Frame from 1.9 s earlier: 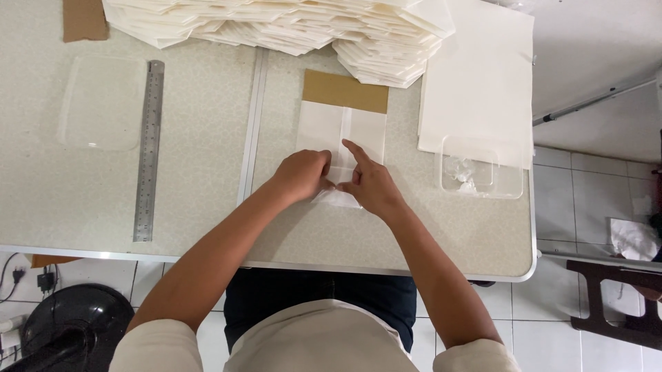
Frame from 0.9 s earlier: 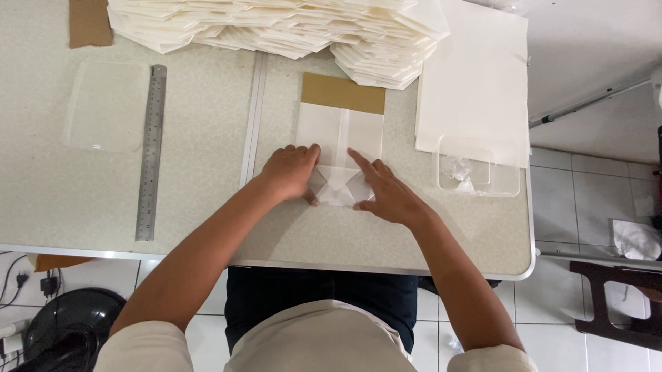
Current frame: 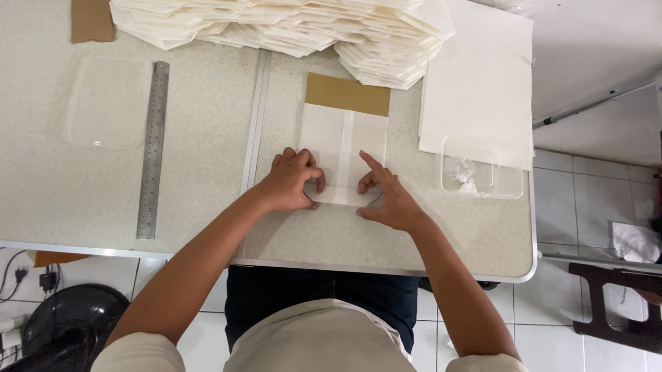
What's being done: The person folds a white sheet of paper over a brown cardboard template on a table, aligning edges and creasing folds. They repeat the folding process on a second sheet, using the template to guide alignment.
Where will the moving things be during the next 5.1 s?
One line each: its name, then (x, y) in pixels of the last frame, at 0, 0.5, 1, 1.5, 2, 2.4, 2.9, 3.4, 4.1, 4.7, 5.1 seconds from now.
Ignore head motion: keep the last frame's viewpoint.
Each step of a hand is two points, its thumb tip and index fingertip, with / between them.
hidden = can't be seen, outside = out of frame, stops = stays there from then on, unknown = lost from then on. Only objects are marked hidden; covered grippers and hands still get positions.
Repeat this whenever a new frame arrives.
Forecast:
brown cardboard template: (344, 138) (344, 138) (344, 138) (344, 138) (336, 149) (343, 156) (377, 129) (380, 138) (389, 143) (381, 145) (381, 142)
folded white paper bag: (343, 155) (343, 156) (344, 158) (343, 157) (334, 168) (338, 173) (353, 132) (355, 139) (363, 142) (356, 144) (351, 142)
left hand: (317, 207)/(316, 193) (334, 166)/(321, 182) (311, 160)/(310, 159) (362, 203)/(347, 154) (349, 226)/(360, 191) (328, 234)/(350, 198) (303, 159)/(300, 157) (284, 143)/(288, 147) (299, 144)/(298, 152) (290, 145)/(289, 153) (284, 145)/(284, 152)
right hand: (359, 212)/(360, 156) (352, 161)/(359, 132) (375, 168)/(375, 137) (389, 170)/(395, 134) (358, 119)/(367, 83) (370, 109)/(380, 62) (449, 113)/(498, 82) (455, 134)/(513, 117) (464, 140)/(519, 121) (456, 144)/(507, 126) (455, 143)/(501, 122)

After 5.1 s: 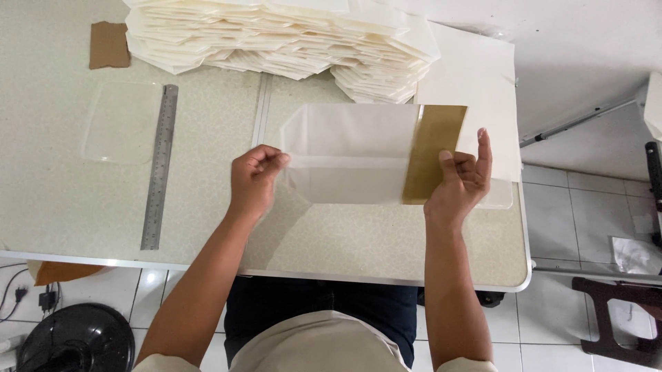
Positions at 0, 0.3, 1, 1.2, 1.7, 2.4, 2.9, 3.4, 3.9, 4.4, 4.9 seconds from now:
brown cardboard template: (376, 154) (417, 147) (372, 169) (356, 180) (339, 180) stops
folded white paper bag: (349, 154) (312, 138) (266, 131) (333, 169) (349, 183) (342, 186) (342, 186) (342, 186) (344, 190) (346, 193) (350, 194)
left hand: (287, 157)/(286, 163) (255, 145)/(257, 150) (205, 121)/(205, 129) (290, 151)/(282, 147) (325, 188)/(309, 148) (316, 204)/(277, 141) (318, 202)/(277, 141) (318, 201)/(276, 143) (330, 205)/(317, 154) (321, 171)/(316, 145) (334, 167)/(329, 153)
right hand: (445, 154)/(486, 134) (484, 157)/(537, 139) (434, 170)/(472, 145) (415, 179)/(444, 152) (366, 187)/(399, 151) (298, 151)/(335, 100) (290, 186)/(324, 123) (307, 144)/(343, 101) (333, 155)/(372, 120) (388, 161)/(405, 131) (388, 177)/(406, 145)

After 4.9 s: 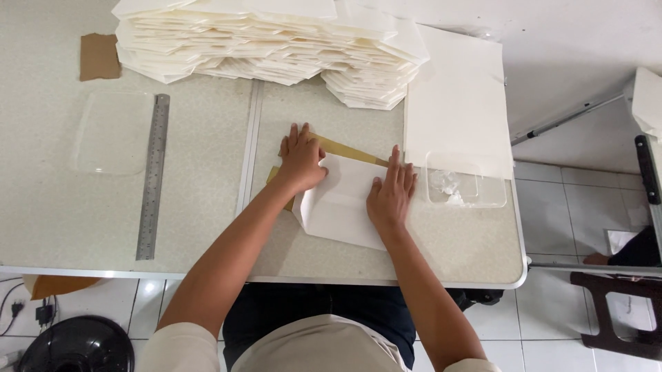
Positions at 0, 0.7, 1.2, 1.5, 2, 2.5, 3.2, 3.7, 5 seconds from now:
folded white paper bag: (342, 199) (344, 197) (320, 155) (318, 156) (318, 156) (318, 156) (328, 162) (297, 106) outside
left hand: (325, 173)/(320, 158) (321, 166)/(315, 154) (325, 187)/(305, 146) (326, 198)/(304, 156) (325, 204)/(300, 157) (324, 208)/(292, 157) (325, 220)/(306, 157) (280, 145)/(276, 159) (160, 4)/(156, 15)
right hand: (379, 181)/(396, 148) (376, 162)/(368, 135) (314, 188)/(352, 139) (342, 167)/(386, 133) (337, 161)/(358, 124) (342, 128)/(369, 97) (372, 146)/(376, 117) (385, 118)/(396, 96) (343, 159)/(360, 127)

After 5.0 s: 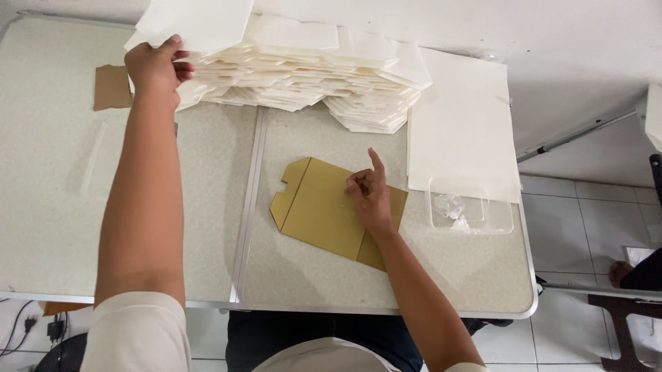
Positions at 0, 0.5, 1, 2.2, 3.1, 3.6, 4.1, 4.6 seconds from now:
brown cardboard template: (336, 212) (336, 212) (336, 212) (335, 223) (332, 231) stops
folded white paper bag: (193, 21) (194, 24) (190, 39) stops
clear plastic glue container: (471, 206) (471, 206) (471, 206) (505, 229) stops
left hand: (177, 38)/(173, 48) (172, 46)/(162, 43) (267, 113)/(269, 93) (321, 228)/(282, 198) (327, 240)/(286, 204) (330, 242)/(307, 193) (332, 243)/(314, 183) (329, 242)/(313, 185)
right hand: (352, 182)/(369, 150) (352, 182)/(375, 149) (354, 186)/(371, 152) (422, 201)/(435, 172) (419, 185)/(418, 153) (418, 182)/(421, 153) (406, 171)/(440, 133) (410, 174)/(438, 134)

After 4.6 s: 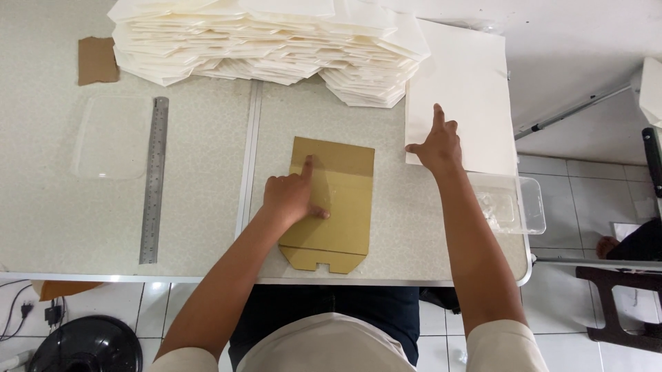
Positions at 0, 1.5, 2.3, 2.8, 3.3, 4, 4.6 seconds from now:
left hand: (328, 219)/(310, 162) (417, 146)/(416, 155) (407, 144)/(412, 148) stops
right hand: (408, 150)/(437, 108) (430, 143)/(429, 105) (424, 158)/(420, 114) (419, 157)/(419, 112) (417, 158)/(416, 114) (419, 155)/(416, 114) (425, 142)/(420, 109)

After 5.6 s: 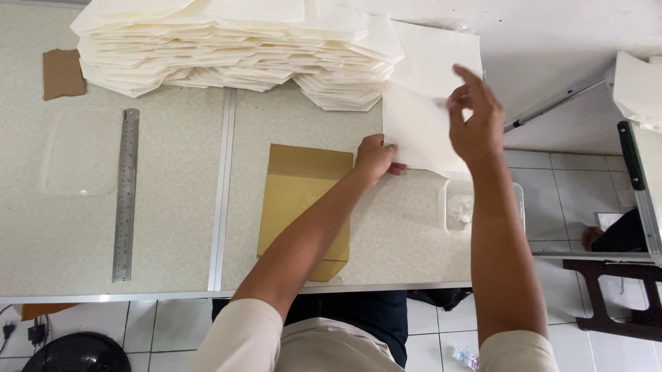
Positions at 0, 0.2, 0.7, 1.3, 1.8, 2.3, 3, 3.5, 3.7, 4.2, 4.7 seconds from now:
brown cardboard template: (306, 211) (306, 211) (306, 211) (306, 211) (306, 211) (306, 211) (315, 200) (435, 55) (409, 87) (326, 177) (322, 187)
flat white paper sheet: (439, 93) (444, 88) (493, 80) (462, 111) (339, 184) (255, 231) (265, 230) (299, 203) (308, 204) (315, 207) (315, 207)
left hand: (394, 144)/(390, 142) (397, 145)/(400, 148) (404, 152)/(380, 142) (322, 93)/(282, 36) (236, 145)/(235, 134) (249, 197)/(242, 162) (278, 204)/(264, 170) (305, 181)/(275, 152) (312, 179)/(284, 151) (278, 171)/(281, 165) (272, 196)/(276, 165)
right hand: (457, 101)/(456, 68) (489, 75)/(489, 43) (612, 43)/(617, 2) (656, 57)/(637, 44) (457, 108)/(463, 104) (359, 176)/(365, 141) (356, 155)/(362, 109) (518, 25)/(523, 35) (491, 43)/outside (355, 121)/(374, 93) (373, 188)/(375, 141)

